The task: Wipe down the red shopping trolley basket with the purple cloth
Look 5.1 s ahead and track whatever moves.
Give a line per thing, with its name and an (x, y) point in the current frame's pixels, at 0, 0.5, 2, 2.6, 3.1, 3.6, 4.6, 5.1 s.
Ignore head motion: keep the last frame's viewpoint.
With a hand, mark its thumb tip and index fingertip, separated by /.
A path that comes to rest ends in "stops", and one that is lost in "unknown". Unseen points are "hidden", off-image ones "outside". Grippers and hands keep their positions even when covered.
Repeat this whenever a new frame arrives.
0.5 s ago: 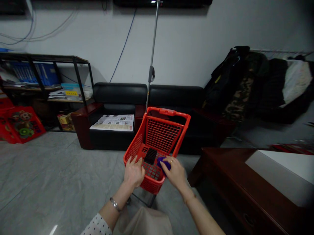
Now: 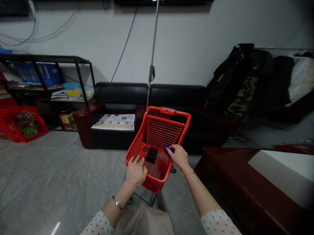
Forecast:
red shopping trolley: (158, 148) (158, 148) (155, 147) (155, 147) (153, 146) (151, 147) (153, 150) (156, 149)
purple cloth: (169, 151) (169, 149) (161, 157) (162, 155) (157, 164) (152, 168) (152, 153) (160, 151)
left hand: (144, 167)/(145, 159) (144, 166)/(144, 159) (141, 165)/(142, 158) (141, 165)/(142, 158) (140, 164)/(142, 157) (136, 164)/(138, 157) (132, 160)/(130, 160) (135, 159)/(134, 161)
right hand: (167, 149)/(168, 151) (167, 147)/(168, 149) (158, 158)/(159, 159) (160, 152)/(161, 154) (156, 159)/(157, 160) (151, 161)/(154, 162) (152, 150)/(156, 151) (161, 148)/(164, 149)

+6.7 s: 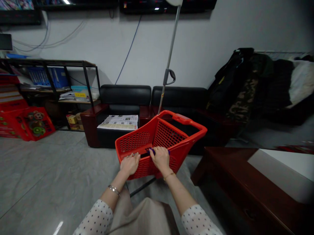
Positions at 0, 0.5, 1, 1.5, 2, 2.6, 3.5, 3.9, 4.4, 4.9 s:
red shopping trolley: (157, 146) (157, 144) (166, 146) (169, 146) (169, 144) (164, 147) (163, 149) (157, 147) stops
purple cloth: (154, 152) (158, 151) (174, 165) (174, 170) (198, 166) (195, 169) (187, 163) (172, 157) (175, 157) (135, 139)
left hand: (138, 156)/(137, 155) (137, 155)/(137, 154) (156, 153)/(155, 149) (158, 151)/(156, 153) (185, 168)/(179, 161) (155, 146)/(155, 142) (158, 152)/(158, 148) (145, 151)/(145, 141) (125, 130)/(121, 122) (130, 133)/(125, 125)
right hand: (153, 149)/(155, 150) (156, 147)/(158, 149) (170, 161)/(171, 164) (174, 167)/(175, 170) (195, 161)/(196, 166) (195, 162)/(195, 167) (185, 156)/(187, 159) (174, 154)/(176, 155) (174, 153)/(177, 154) (136, 137)/(138, 136)

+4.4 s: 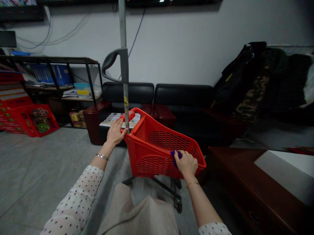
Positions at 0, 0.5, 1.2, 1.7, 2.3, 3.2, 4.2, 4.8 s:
purple cloth: (176, 156) (136, 136) (150, 145) (146, 140) (153, 142) (190, 156) (152, 142) (181, 150)
left hand: (126, 127)/(122, 119) (131, 131)/(126, 122) (133, 131)/(126, 122) (134, 131)/(128, 123) (134, 131)/(129, 123) (131, 130)/(127, 122) (133, 130)/(129, 124) (133, 130)/(128, 125)
right hand: (176, 151)/(179, 153) (137, 135)/(139, 134) (151, 140)/(153, 142) (145, 137)/(147, 139) (151, 140)/(153, 141) (190, 148)/(190, 151) (152, 138)/(153, 140) (181, 145)/(181, 148)

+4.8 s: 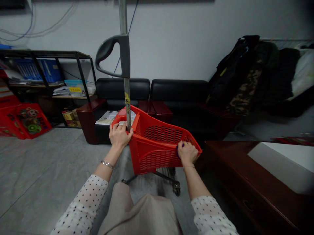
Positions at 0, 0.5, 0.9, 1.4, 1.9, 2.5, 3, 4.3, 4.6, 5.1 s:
red shopping trolley: (157, 143) (158, 143) (158, 143) (155, 141) (148, 140) (148, 140) (148, 138) (150, 138) (149, 139) (150, 142)
purple cloth: (181, 147) (169, 148) (162, 143) (153, 141) (170, 141) (178, 140) (154, 127) (174, 133) (159, 129) (161, 129)
left hand: (131, 129)/(126, 124) (131, 130)/(126, 124) (131, 128)/(128, 124) (132, 130)/(131, 122) (152, 132)/(151, 126) (133, 125)/(135, 123) (137, 126)/(140, 126) (137, 128)/(137, 121) (136, 127)/(135, 120) (139, 128)/(138, 122)
right hand: (180, 142)/(180, 145) (169, 142)/(170, 144) (163, 139)/(163, 140) (159, 136)/(155, 137) (178, 136)/(173, 139) (174, 143)/(180, 135) (155, 131)/(155, 129) (169, 129)/(169, 126) (159, 129)/(160, 126) (162, 130)/(162, 126)

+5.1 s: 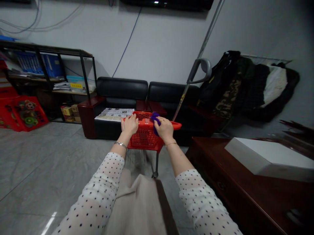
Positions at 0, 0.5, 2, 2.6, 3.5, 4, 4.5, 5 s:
red shopping trolley: (146, 131) (148, 132) (150, 131) (158, 134) (161, 138) (161, 137) stops
purple cloth: (156, 121) (161, 123) (163, 123) (182, 134) (186, 132) (168, 136) (161, 136) (166, 136)
left hand: (138, 119)/(137, 115) (138, 119)/(138, 116) (138, 121)/(138, 118) (154, 123)/(153, 120) (140, 136)/(138, 137) (142, 137)/(141, 138) (144, 137)/(143, 137) (145, 138)/(144, 136)
right hand: (156, 122)/(156, 119) (160, 121)/(160, 119) (161, 122)/(160, 119) (181, 129)/(180, 129) (185, 131)/(187, 132) (174, 133)/(174, 133) (163, 135)/(164, 135) (166, 133)/(168, 135)

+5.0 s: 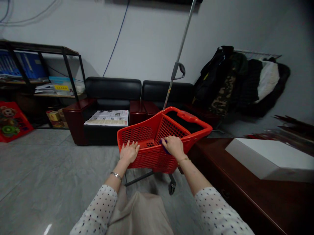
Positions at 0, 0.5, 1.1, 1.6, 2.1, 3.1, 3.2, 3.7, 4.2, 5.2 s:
red shopping trolley: (158, 142) (160, 142) (159, 141) (160, 142) (161, 142) (147, 138) (146, 139) (145, 136) (145, 137) (140, 130)
purple cloth: (163, 142) (166, 142) (176, 137) (177, 139) (151, 147) (155, 149) (152, 157) (157, 157) (150, 156) (145, 148)
left hand: (139, 146)/(138, 143) (139, 146)/(137, 140) (139, 146)/(138, 139) (140, 146)/(138, 139) (135, 146)/(134, 142) (143, 155)/(142, 148) (142, 153)/(141, 146) (141, 150)/(139, 143) (136, 148)/(137, 143) (136, 141)/(135, 136)
right hand: (162, 139)/(165, 142) (164, 139)/(166, 141) (173, 135)/(175, 138) (172, 135)/(176, 138) (150, 143)/(152, 145) (154, 147)/(155, 151) (152, 150)/(153, 154) (154, 151)/(157, 155) (149, 153)/(151, 155) (144, 146)/(146, 148)

